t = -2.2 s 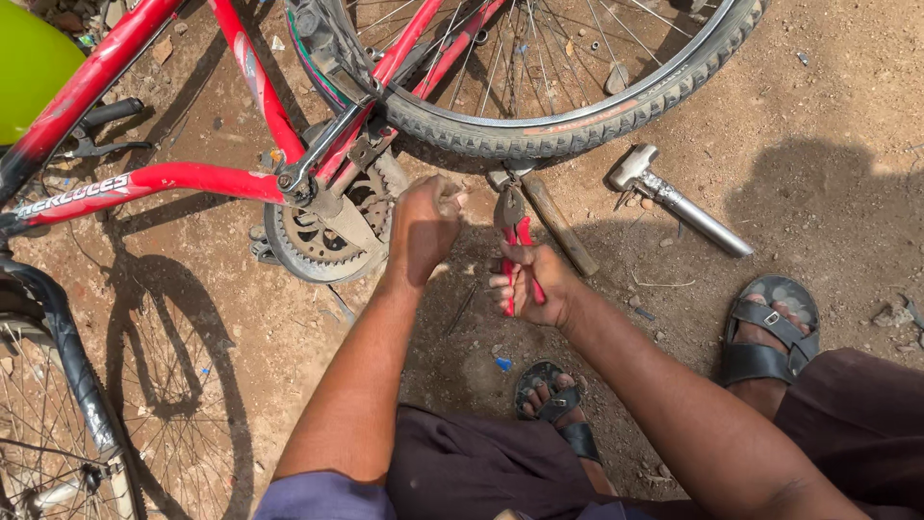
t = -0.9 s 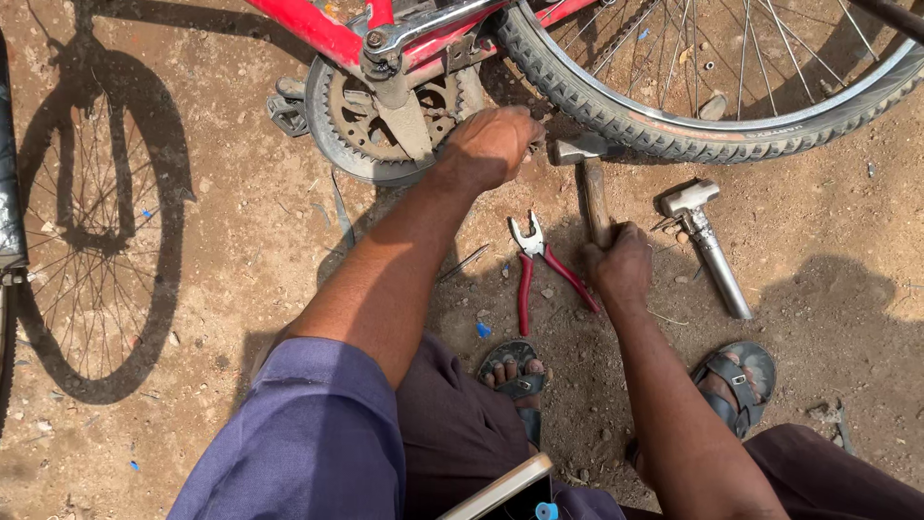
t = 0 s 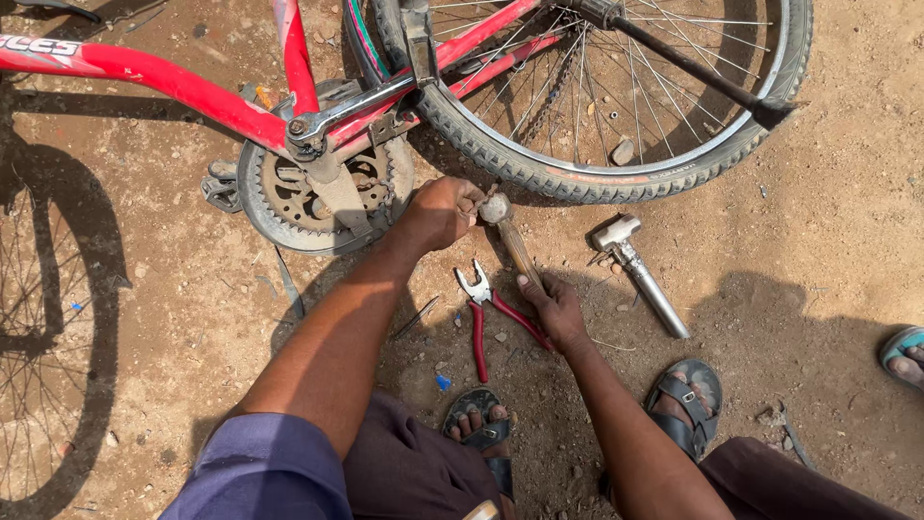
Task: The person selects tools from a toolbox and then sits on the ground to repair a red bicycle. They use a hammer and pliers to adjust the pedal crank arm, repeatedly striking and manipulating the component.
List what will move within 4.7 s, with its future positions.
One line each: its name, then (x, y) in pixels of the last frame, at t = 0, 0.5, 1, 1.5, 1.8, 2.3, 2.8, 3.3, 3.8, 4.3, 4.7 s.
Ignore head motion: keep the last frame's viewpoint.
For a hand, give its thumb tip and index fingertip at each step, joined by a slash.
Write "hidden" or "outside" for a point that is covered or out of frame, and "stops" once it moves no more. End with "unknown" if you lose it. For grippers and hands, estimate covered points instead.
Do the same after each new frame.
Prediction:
wooden-handled hammer: (513, 243) (505, 246) (510, 244) (514, 248) (516, 258) (516, 258) (496, 252) (516, 269) stops
steel-handled hammer: (638, 272) (638, 272) (638, 272) (638, 272) (638, 272) (638, 272) (638, 272) (640, 261) (726, 265) (684, 290) (684, 290)
left hand: (461, 226)/(481, 197) (468, 224)/(470, 207) (471, 228)/(475, 219) (470, 223)/(475, 217) (462, 223)/(471, 216) (463, 228)/(472, 219) (450, 221)/(467, 214) (456, 225)/(469, 224) (464, 232)/(474, 220) (468, 241)/(470, 220) (468, 250)/(483, 203)
right hand: (518, 281)/(520, 287) (511, 282)/(526, 280) (518, 277)/(536, 264) (544, 274)/(559, 266) (606, 276)/(613, 280) (552, 262)/(570, 265) (491, 299)/(511, 288) (613, 258)/(645, 254) (698, 269)/(714, 283) (594, 205)/(618, 184) (579, 145)/(611, 117)

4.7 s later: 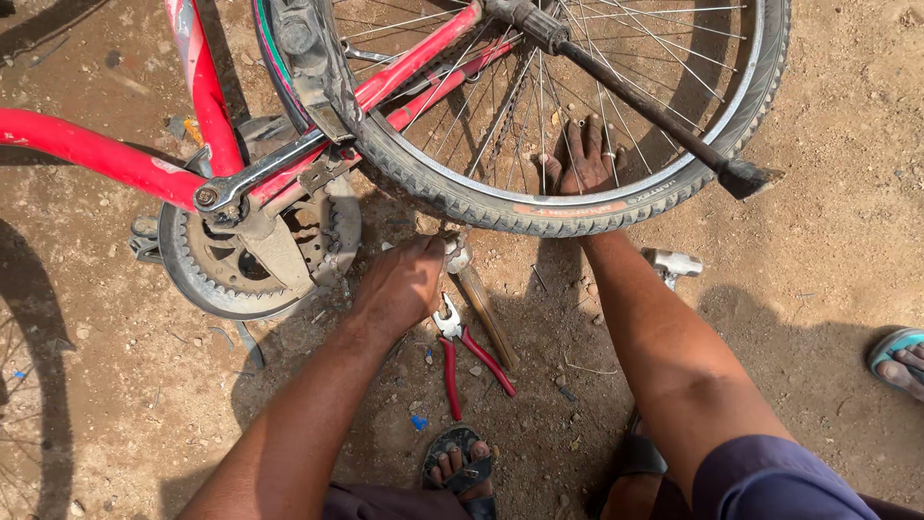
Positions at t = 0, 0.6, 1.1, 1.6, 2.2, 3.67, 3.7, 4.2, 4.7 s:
rusty bicycle chain: (446, 240) (459, 238) (490, 252) (503, 241) (526, 252) (450, 246) (449, 246) (451, 250) (456, 252)
left hand: (428, 291)/(440, 239) (424, 283)/(430, 257) (449, 289)/(458, 263) (471, 276)/(468, 275) (508, 286)/(501, 267) (412, 277)/(426, 254) (412, 277)/(425, 254) (417, 277)/(431, 260) (420, 279)/(437, 263)
right hand: (543, 159)/(575, 124) (531, 243)/(531, 236) (519, 231)/(504, 231) (541, 209)/(531, 198) (557, 158)/(532, 157) (463, 273)/(464, 257) (459, 272)/(461, 256) (452, 271)/(462, 256) (457, 266)/(451, 246)

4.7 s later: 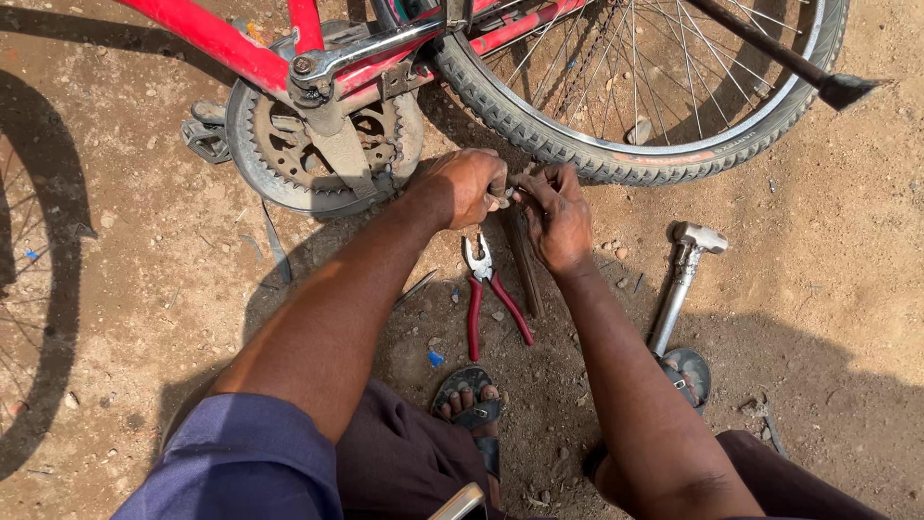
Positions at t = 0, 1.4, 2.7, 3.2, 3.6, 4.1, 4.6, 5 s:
steel-handled hammer: (681, 282) (575, 226) (580, 193) (535, 202) (536, 201) (534, 209) (616, 276) (616, 276)
left hand: (473, 209)/(492, 196) (471, 197)/(481, 190) (464, 209)/(473, 210) (485, 203)/(485, 190) (488, 203)/(484, 186) (482, 200)/(482, 193) (473, 194)/(480, 196) (479, 196)/(487, 183)
right hand: (516, 196)/(516, 175) (564, 243)/(585, 223) (547, 220)/(557, 193) (530, 217)/(553, 187) (532, 213)/(546, 196) (535, 226)/(553, 201) (517, 197)/(539, 176) (518, 185)/(521, 178)

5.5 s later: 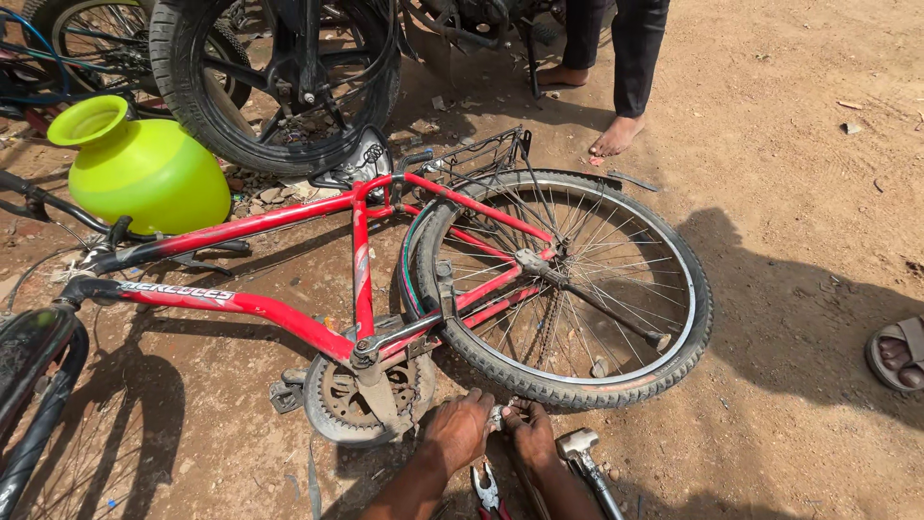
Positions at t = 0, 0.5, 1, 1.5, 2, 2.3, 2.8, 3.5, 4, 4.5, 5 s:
wooden-handled hammer: (524, 480) (524, 480) (524, 480) (524, 480) (524, 480) (524, 480) (524, 480) (524, 480) (524, 480) (512, 450) (509, 484)
steel-handled hammer: (593, 475) (593, 475) (593, 475) (593, 475) (593, 475) (593, 475) (593, 475) (593, 475) (594, 488) (575, 463) (575, 463)
rusty bicycle chain: (504, 412) (506, 410) (511, 410) (507, 413) (506, 415) (505, 413) (505, 411) (501, 409) (544, 417) stops
left hand: (478, 429)/(482, 410) (450, 479)/(460, 472) (450, 502)/(450, 489) (488, 449)/(478, 443) (490, 398)/(487, 391) (495, 405)/(487, 390) (493, 406)/(492, 399) (497, 403)/(488, 399) (489, 429)/(479, 405) (488, 423)/(486, 397) (469, 429)/(473, 444)
right hand: (506, 411)/(510, 406) (506, 412)/(512, 407) (506, 410)/(512, 405) (506, 410)/(512, 405) (506, 411)/(511, 407) (506, 411)/(512, 407) (506, 410)/(511, 407) (508, 410)/(513, 406) (562, 444)/(577, 434) (512, 458)/(527, 440) (543, 448)/(537, 435)

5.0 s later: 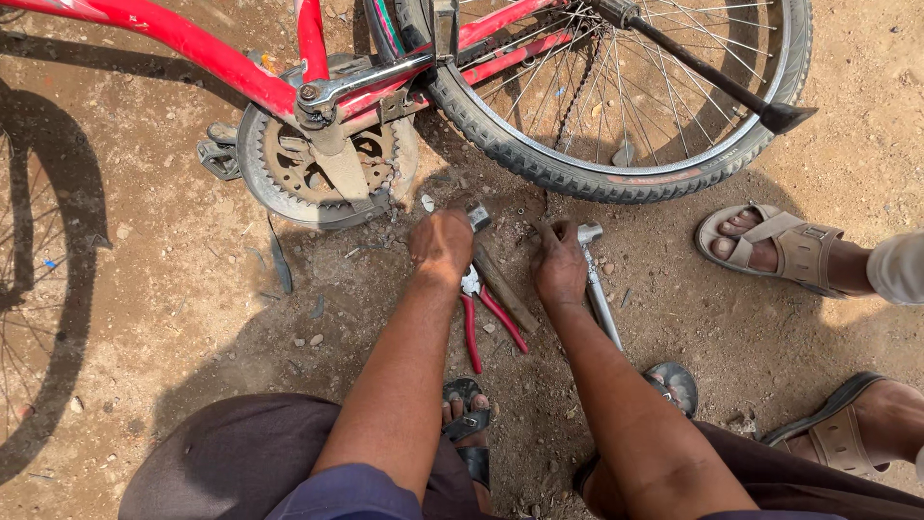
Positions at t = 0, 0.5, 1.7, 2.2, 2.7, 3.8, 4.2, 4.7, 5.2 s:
wooden-handled hammer: (495, 274) (495, 274) (498, 218) (494, 232) stops
steel-handled hammer: (596, 286) (596, 286) (596, 286) (596, 286) (596, 286) (579, 260) (577, 260) (578, 250) (538, 202)
rusty bicycle chain: (547, 207) (543, 199) (504, 193) (506, 200) (498, 196) (513, 200) (515, 202) (517, 201) (507, 204)
left hand: (456, 216)/(459, 232) (476, 208)/(470, 186) (460, 200)/(449, 192) (496, 192)/(493, 193) (482, 179)/(478, 179) (494, 183)/(483, 193) (492, 203)/(481, 194) (500, 191)/(475, 181) (489, 201)/(481, 192)
right hand: (538, 242)/(533, 228) (526, 216)/(529, 206) (514, 209)/(513, 194) (508, 215)/(508, 206) (503, 205)/(506, 195) (566, 264)/(597, 248) (567, 273)/(592, 260) (567, 250)/(581, 248) (532, 211)/(550, 206)

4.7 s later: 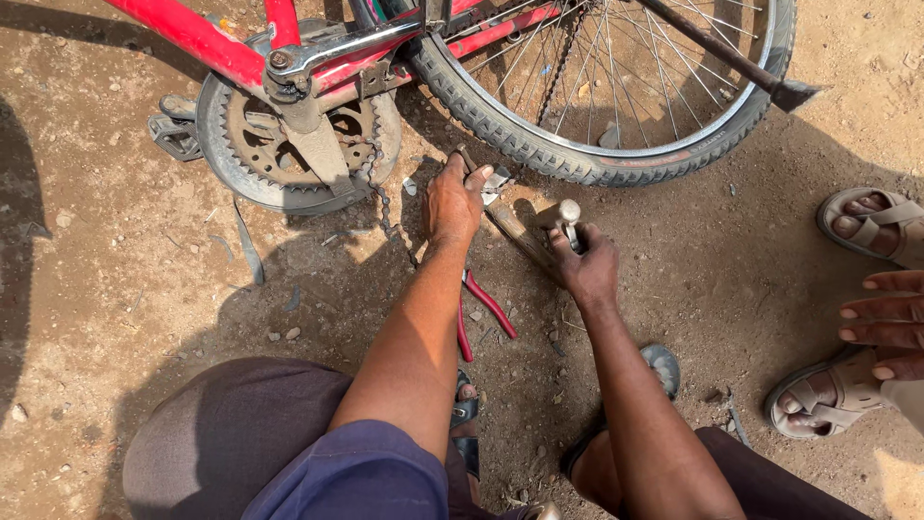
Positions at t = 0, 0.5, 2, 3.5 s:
steel-handled hammer: (573, 234) (546, 186) (566, 175) (519, 188)
rusty bicycle chain: (504, 183) (494, 187) (501, 173) (554, 103)
left hand: (486, 173)/(459, 162) (475, 184)/(466, 175) (483, 173)/(465, 173) (464, 188)/(469, 192)
right hand: (555, 235)/(569, 233) (526, 194)/(543, 188) (549, 177)/(553, 192) (506, 189)/(522, 172)

